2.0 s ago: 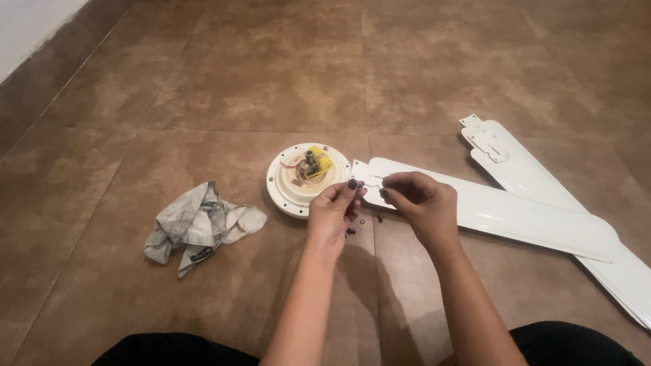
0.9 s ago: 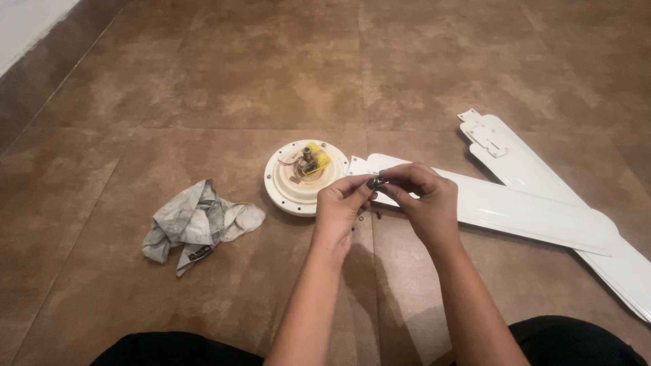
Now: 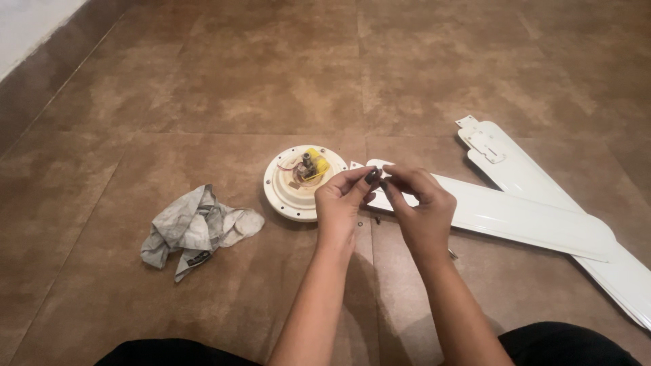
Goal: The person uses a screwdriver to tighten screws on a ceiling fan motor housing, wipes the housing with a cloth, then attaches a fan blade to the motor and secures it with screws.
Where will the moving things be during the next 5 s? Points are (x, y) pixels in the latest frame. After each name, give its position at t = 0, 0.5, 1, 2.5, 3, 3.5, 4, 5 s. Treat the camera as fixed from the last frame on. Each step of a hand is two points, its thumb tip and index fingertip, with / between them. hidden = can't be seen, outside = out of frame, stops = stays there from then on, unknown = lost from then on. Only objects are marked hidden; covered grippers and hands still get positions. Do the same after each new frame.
white fan blade: (486, 211) (486, 211) (486, 211) (468, 202) (472, 204) (471, 197) stops
small dark screw with washer: (377, 173) (379, 172) (398, 173) hidden hidden hidden hidden (389, 185)
left hand: (370, 176)/(372, 169) (373, 175)/(376, 169) (360, 187)/(355, 175) (332, 196)/(306, 163) (328, 201)/(312, 161) (321, 201)/(315, 151) (323, 201)/(313, 158) (376, 206)/(373, 212)
right hand: (386, 183)/(389, 167) (384, 185)/(388, 168) (402, 175)/(405, 170) (373, 200)/(371, 197) (371, 217)/(365, 210) (373, 220)/(370, 214) (371, 219)/(367, 209) (393, 176)/(390, 177)

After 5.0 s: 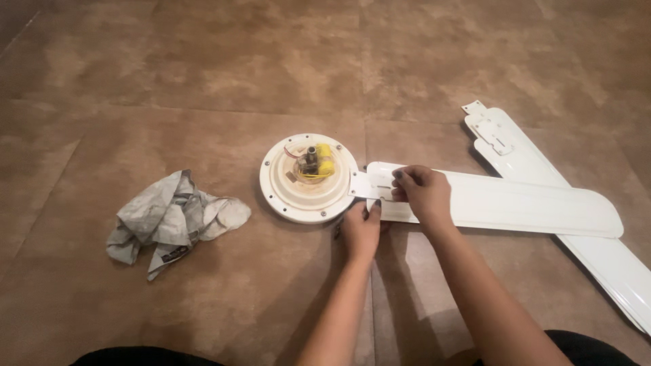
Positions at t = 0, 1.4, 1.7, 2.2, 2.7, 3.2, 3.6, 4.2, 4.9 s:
small dark screw with washer: (395, 184) (367, 168) (367, 166) (357, 180) (354, 189) stops
left hand: (378, 206)/(373, 212) (374, 201)/(383, 205) (374, 203)/(385, 204) (370, 201)/(381, 201) (369, 198)/(379, 199) (369, 200)/(381, 201) (371, 199)/(382, 204) (370, 202)/(380, 204) (373, 200)/(381, 198)
right hand: (400, 175)/(396, 175) (377, 180)/(376, 171) (371, 186)/(370, 173) (362, 187)/(360, 177) (360, 191)/(361, 182) (360, 191)/(357, 184) (355, 193)/(354, 187) (360, 190)/(355, 184) (356, 188)/(359, 186)

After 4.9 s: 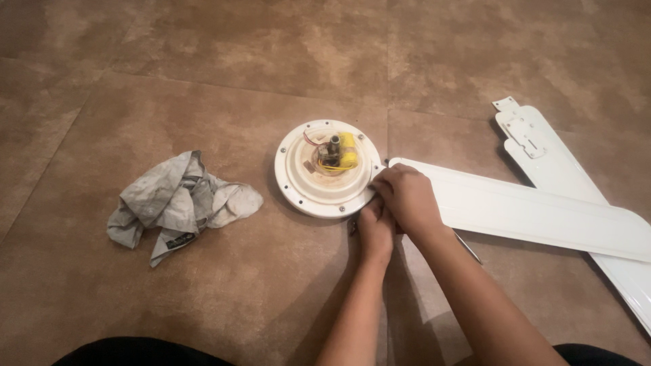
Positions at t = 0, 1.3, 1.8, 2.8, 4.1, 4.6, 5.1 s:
white fan blade: (517, 210) (518, 213) (525, 216) (526, 217) (531, 230) (531, 232) (529, 236)
left hand: (392, 197)/(400, 195) (387, 196)/(387, 189) (386, 209)/(377, 205) (362, 212)/(368, 184) (363, 214)/(374, 183) (357, 209)/(373, 183) (358, 199)/(370, 185)
right hand: (377, 184)/(379, 181) (395, 180)/(391, 166) (409, 234)/(411, 157) (414, 239)/(403, 172) (414, 243)/(404, 173) (407, 244)/(406, 171) (471, 248)/(483, 256)

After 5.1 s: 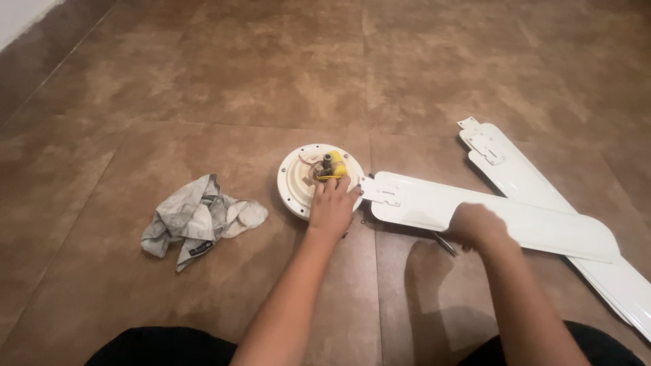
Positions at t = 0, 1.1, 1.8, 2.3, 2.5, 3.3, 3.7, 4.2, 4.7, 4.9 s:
green-handled screwdriver: (435, 237) (407, 237) (397, 247) (392, 247) (394, 223) (400, 179) stops
left hand: (348, 201)/(358, 190) (349, 200)/(357, 190) (348, 203)/(358, 193) (349, 214)/(358, 194) (349, 201)/(358, 192) stops
right hand: (447, 235)/(458, 241) (386, 249)/(405, 252) (381, 243)/(381, 242) (404, 254)/(412, 250) (407, 227)/(410, 214) (415, 170)/(426, 166) (414, 169)/(424, 168) stops

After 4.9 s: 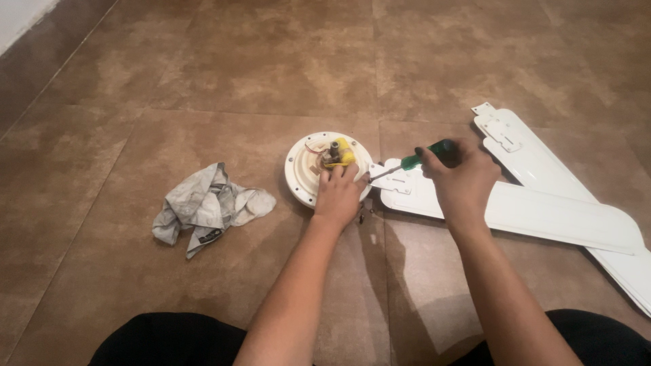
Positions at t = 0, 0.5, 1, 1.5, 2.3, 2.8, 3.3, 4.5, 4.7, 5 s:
green-handled screwdriver: (409, 163) (403, 158) (396, 157) stops
right hand: (423, 152)/(435, 153) (415, 150)/(423, 123) (409, 146)/(423, 135) (413, 140)/(416, 127) (411, 142)/(421, 126) (412, 141)/(417, 125) (419, 141)/(411, 120) (412, 145)/(410, 130) (419, 146)/(410, 125) (408, 146)/(415, 133)

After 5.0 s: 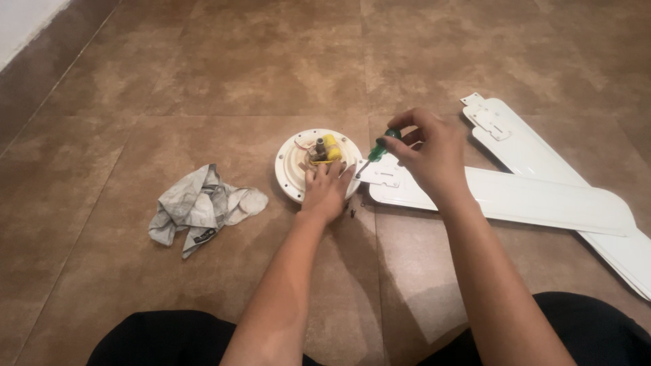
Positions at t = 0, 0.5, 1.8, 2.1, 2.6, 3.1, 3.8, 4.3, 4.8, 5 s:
right hand: (387, 139)/(393, 126) (392, 139)/(392, 120) (398, 139)/(385, 117) (384, 142)/(398, 129) (390, 144)/(391, 121) (394, 140)/(393, 120) (384, 139)/(398, 130) (396, 134)/(388, 116) (391, 135)/(395, 125) (399, 133)/(391, 116)

